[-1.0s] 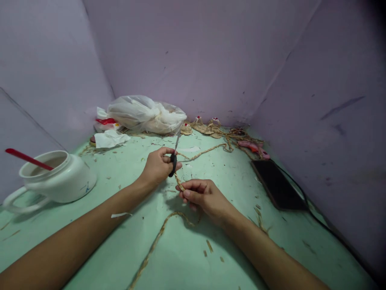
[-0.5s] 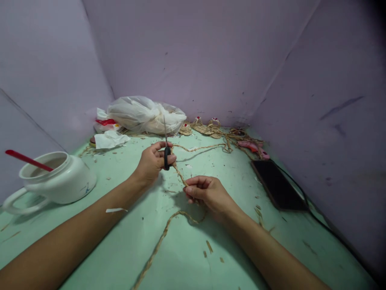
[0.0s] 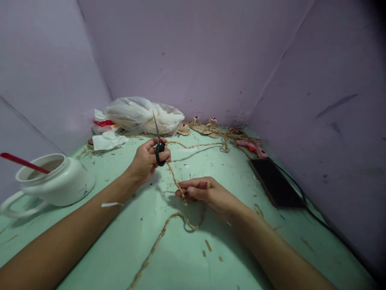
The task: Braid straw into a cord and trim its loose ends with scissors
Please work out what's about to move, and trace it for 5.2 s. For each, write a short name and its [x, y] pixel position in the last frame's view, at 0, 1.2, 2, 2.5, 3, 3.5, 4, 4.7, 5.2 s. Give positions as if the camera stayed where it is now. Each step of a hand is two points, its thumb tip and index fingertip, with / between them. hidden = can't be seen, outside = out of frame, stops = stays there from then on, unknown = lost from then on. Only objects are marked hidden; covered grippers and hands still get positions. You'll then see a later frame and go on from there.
black-handled scissors: [159, 142] [184, 174] [184, 175] [180, 166] [178, 161] [184, 172] [183, 174] [180, 162] [173, 159]
braided straw cord: [180, 188] [206, 187] [206, 187] [204, 185] [204, 182] [205, 184] [204, 185] [202, 183] [208, 171]
left hand: [171, 155]/[165, 143] [175, 184]/[184, 168] [168, 182]/[183, 172] [169, 176]/[179, 168] [170, 174]/[177, 163] [174, 182]/[184, 165] [173, 184]/[184, 167] [176, 175]/[181, 169] [176, 170]/[175, 161]
right hand: [184, 191]/[180, 186] [197, 176]/[200, 172] [197, 177]/[198, 175] [196, 169]/[197, 175] [199, 168]/[195, 167] [196, 173]/[195, 167] [195, 174]/[193, 169] [195, 173]/[195, 171] [202, 169]/[201, 161]

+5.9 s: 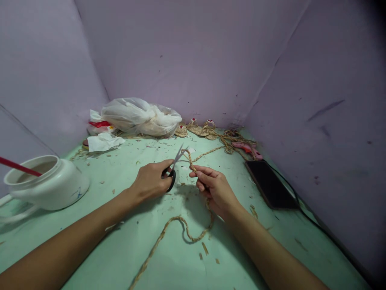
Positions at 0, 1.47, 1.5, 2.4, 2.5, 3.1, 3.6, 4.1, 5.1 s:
black-handled scissors: [173, 165] [177, 172] [177, 172] [168, 161] [169, 162] [180, 173] stops
braided straw cord: [198, 177] [198, 182] [198, 182] [197, 183] [192, 184] [182, 198] [196, 198] [203, 198] [207, 203]
left hand: [169, 178]/[176, 168] [165, 182]/[177, 166] [165, 182]/[177, 166] [176, 171]/[172, 161] [178, 170]/[174, 163] [189, 188]/[181, 169] [181, 186]/[183, 175] [168, 186]/[179, 171] [167, 183]/[178, 167]
right hand: [196, 173]/[192, 168] [194, 173]/[189, 171] [194, 173]/[189, 171] [193, 177]/[192, 172] [189, 180]/[188, 175] [188, 177]/[186, 175] [190, 177]/[192, 172] [191, 179]/[192, 173] [192, 182]/[189, 169]

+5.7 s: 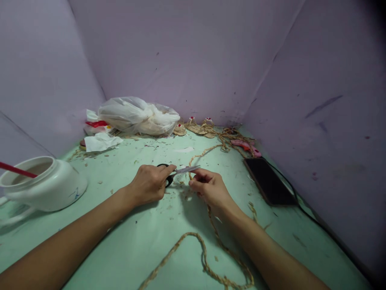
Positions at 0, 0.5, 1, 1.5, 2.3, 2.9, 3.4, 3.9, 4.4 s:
black-handled scissors: [177, 172] [176, 167] [177, 172] [181, 175] [187, 182] [168, 163] [169, 162] [172, 161] [179, 175]
braided straw cord: [205, 201] [185, 193] [183, 196] [185, 200] [190, 208] [195, 197] [180, 195] [191, 196] [198, 194]
left hand: [161, 180]/[175, 169] [187, 181]/[179, 169] [188, 187]/[182, 174] [192, 191]/[185, 178] [194, 200]/[190, 186] [178, 168]/[172, 163] [177, 172]/[174, 164] [179, 175]/[174, 163] [169, 186]/[178, 171]
right hand: [189, 183]/[185, 174] [178, 191]/[179, 173] [187, 179]/[189, 167] [187, 179]/[192, 167] [192, 172]/[195, 167] [182, 186]/[175, 177] [179, 197]/[171, 193] [181, 182]/[186, 178] [189, 174]/[192, 168]

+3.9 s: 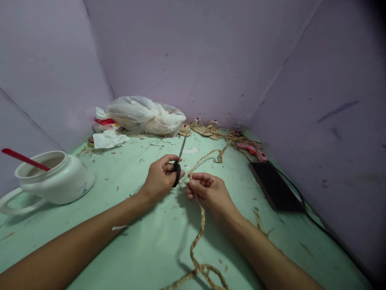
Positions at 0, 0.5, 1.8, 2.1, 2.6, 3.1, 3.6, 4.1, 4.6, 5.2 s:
black-handled scissors: [179, 161] [184, 175] [183, 172] [183, 172] [184, 173] [183, 173] [175, 159] [177, 160] [185, 174] [188, 177]
braided straw cord: [197, 197] [204, 195] [206, 197] [206, 197] [206, 197] [204, 198] [206, 196] [199, 193] [197, 198] [202, 202]
left hand: [185, 175]/[180, 163] [174, 186]/[184, 171] [173, 183]/[184, 167] [170, 182]/[184, 168] [173, 183]/[184, 167] [170, 183]/[183, 167] [170, 172]/[177, 162] [171, 173]/[177, 163] [172, 182]/[185, 172] [175, 186]/[187, 169]
right hand: [187, 182]/[192, 179] [195, 175]/[199, 168] [195, 176]/[193, 168] [195, 175]/[194, 168] [196, 176]/[194, 168] [194, 178]/[190, 171] [197, 174]/[195, 167] [199, 172]/[197, 170] [196, 175]/[198, 174] [195, 180]/[197, 177]

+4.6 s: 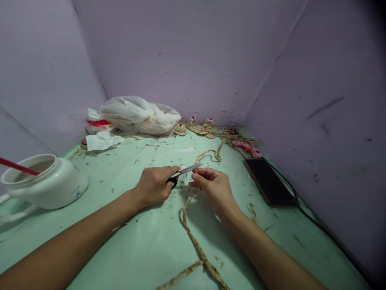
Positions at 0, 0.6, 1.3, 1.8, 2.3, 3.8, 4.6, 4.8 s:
black-handled scissors: [180, 173] [183, 176] [180, 173] [172, 163] hidden [159, 164] stops
braided straw cord: [192, 197] [197, 201] [200, 200] [189, 194] [188, 195] [203, 191] [189, 182] [189, 184]
left hand: [167, 182]/[180, 171] [170, 186]/[182, 168] [166, 181]/[178, 173] [181, 172]/[175, 165] unknown
right hand: [191, 174]/[193, 173] [190, 179]/[192, 176] [190, 177]/[193, 177] [188, 173]/[188, 176] [190, 174]/[192, 176] [208, 160]/[214, 164] [195, 168]/[192, 167] [197, 166]/[196, 166]

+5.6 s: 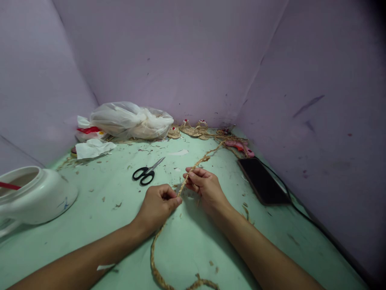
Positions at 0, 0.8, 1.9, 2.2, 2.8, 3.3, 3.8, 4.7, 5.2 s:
black-handled scissors: [149, 170] [151, 168] [171, 178] [174, 181] [173, 180] [166, 170] [174, 180] [172, 181] [173, 178]
braided straw cord: [181, 190] [178, 196] [179, 196] [179, 195] [179, 197] [178, 197] [177, 195] [185, 200] [185, 200]
left hand: [182, 200]/[175, 203] [164, 179]/[164, 179] [168, 189]/[172, 176] [164, 192]/[174, 175] [159, 193]/[174, 178] [165, 184]/[170, 174] [180, 199]/[176, 185] [163, 192]/[171, 177] [161, 189]/[171, 171]
right hand: [187, 173]/[188, 172] [180, 180]/[184, 171] [184, 176]/[187, 169] [184, 178]/[186, 168] [181, 180]/[184, 170] [181, 179]/[185, 170] [184, 175]/[187, 170] [189, 182]/[183, 183] [187, 183]/[182, 186]

